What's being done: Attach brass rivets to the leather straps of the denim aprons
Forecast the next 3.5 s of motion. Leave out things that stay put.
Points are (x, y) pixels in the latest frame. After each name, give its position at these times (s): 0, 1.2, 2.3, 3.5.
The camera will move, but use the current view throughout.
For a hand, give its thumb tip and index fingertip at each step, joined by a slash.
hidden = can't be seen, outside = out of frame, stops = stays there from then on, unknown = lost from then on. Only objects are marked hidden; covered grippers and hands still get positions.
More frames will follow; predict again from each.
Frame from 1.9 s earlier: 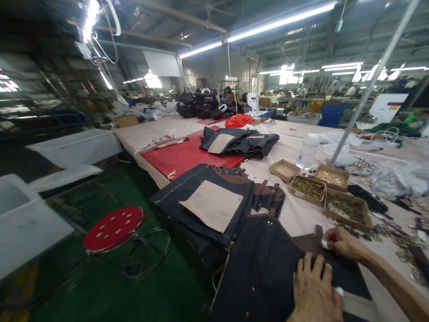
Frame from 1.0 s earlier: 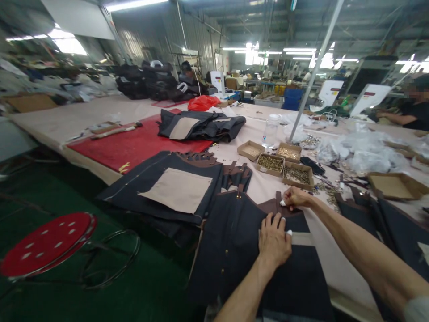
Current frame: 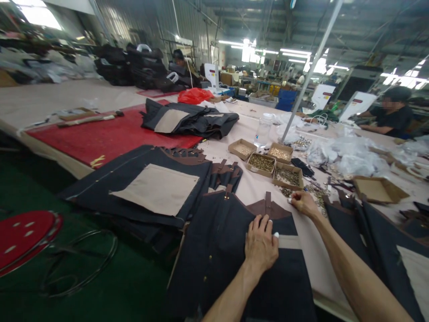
right hand: (292, 201)/(293, 201) (291, 204)/(292, 206) (271, 210)/(271, 211) (278, 208)/(282, 207)

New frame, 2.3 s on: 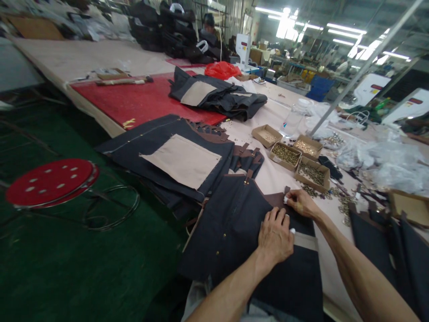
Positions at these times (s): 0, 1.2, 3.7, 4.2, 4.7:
dark denim apron with beige pocket: (253, 240) (253, 240) hidden (236, 209) (234, 224)
right hand: (289, 202)/(289, 203) (297, 202)/(301, 201) (318, 217)/(316, 218) (315, 198)/(311, 197) (312, 200)/(312, 203)

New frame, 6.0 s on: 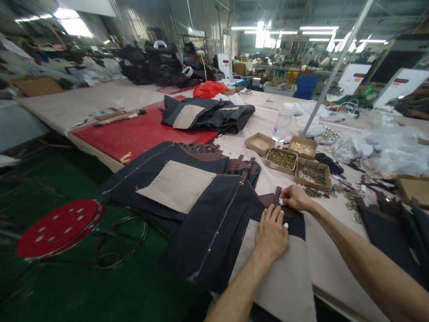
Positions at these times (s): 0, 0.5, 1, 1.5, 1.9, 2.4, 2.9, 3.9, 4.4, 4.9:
right hand: (285, 203)/(283, 203) (284, 203)/(283, 202) (283, 204)/(282, 204) (283, 201)/(282, 200) (279, 196)/(280, 196) (279, 197)/(276, 199) (280, 198)/(278, 197) (280, 203)/(278, 203) (278, 203)/(277, 204) (274, 188)/(275, 184)

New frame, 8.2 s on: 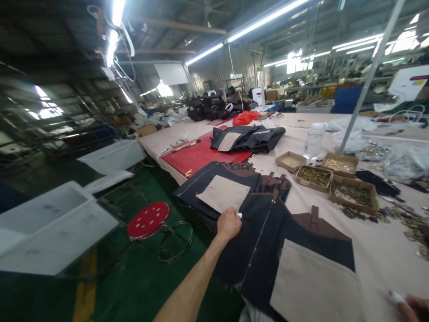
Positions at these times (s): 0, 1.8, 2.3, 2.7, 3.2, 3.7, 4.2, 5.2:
dark denim apron with beige pocket: (285, 259) (221, 192) stops
dark denim apron with beige pocket: hidden hidden outside (316, 270) (298, 255) (293, 256) stops

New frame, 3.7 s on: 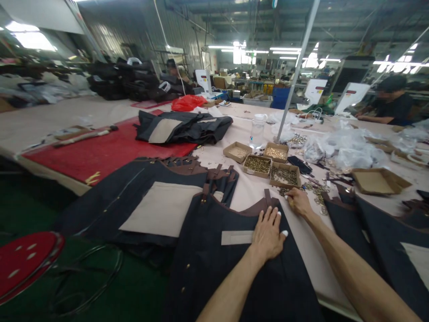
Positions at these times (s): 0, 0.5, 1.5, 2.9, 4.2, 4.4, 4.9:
dark denim apron with beige pocket: (241, 259) (239, 261) (239, 261) (239, 261) (239, 261) (238, 261) (232, 273)
left hand: (288, 232)/(283, 213) (288, 234)/(281, 213) (285, 232)/(280, 215) (278, 231)/(275, 219) (276, 232)/(275, 221) (275, 232)/(274, 233) (278, 264)/(283, 251)
right hand: (289, 196)/(286, 196) (277, 203)/(275, 203) (269, 202)/(276, 199) (283, 197)/(285, 199) (264, 193)/(267, 191) (274, 203)/(279, 201) (282, 230)/(281, 222)

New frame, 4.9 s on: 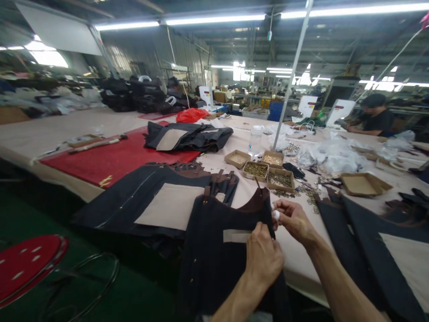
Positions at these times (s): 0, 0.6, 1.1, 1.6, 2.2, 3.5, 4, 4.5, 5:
dark denim apron with beige pocket: (235, 255) (226, 236) (245, 249) stops
left hand: (273, 244)/(277, 233) (191, 218)/(194, 213) (254, 219)/(256, 209) (278, 219)/(273, 205) (277, 220)/(272, 206) (273, 216)/(269, 206) (270, 217)/(268, 208) stops
right hand: (275, 214)/(275, 210) (293, 224)/(284, 217) (290, 199)/(289, 198) (282, 198)/(282, 199) (282, 198)/(283, 199) (270, 198)/(271, 197) (287, 198)/(286, 198) (280, 196)/(278, 196) (278, 197)/(279, 198)

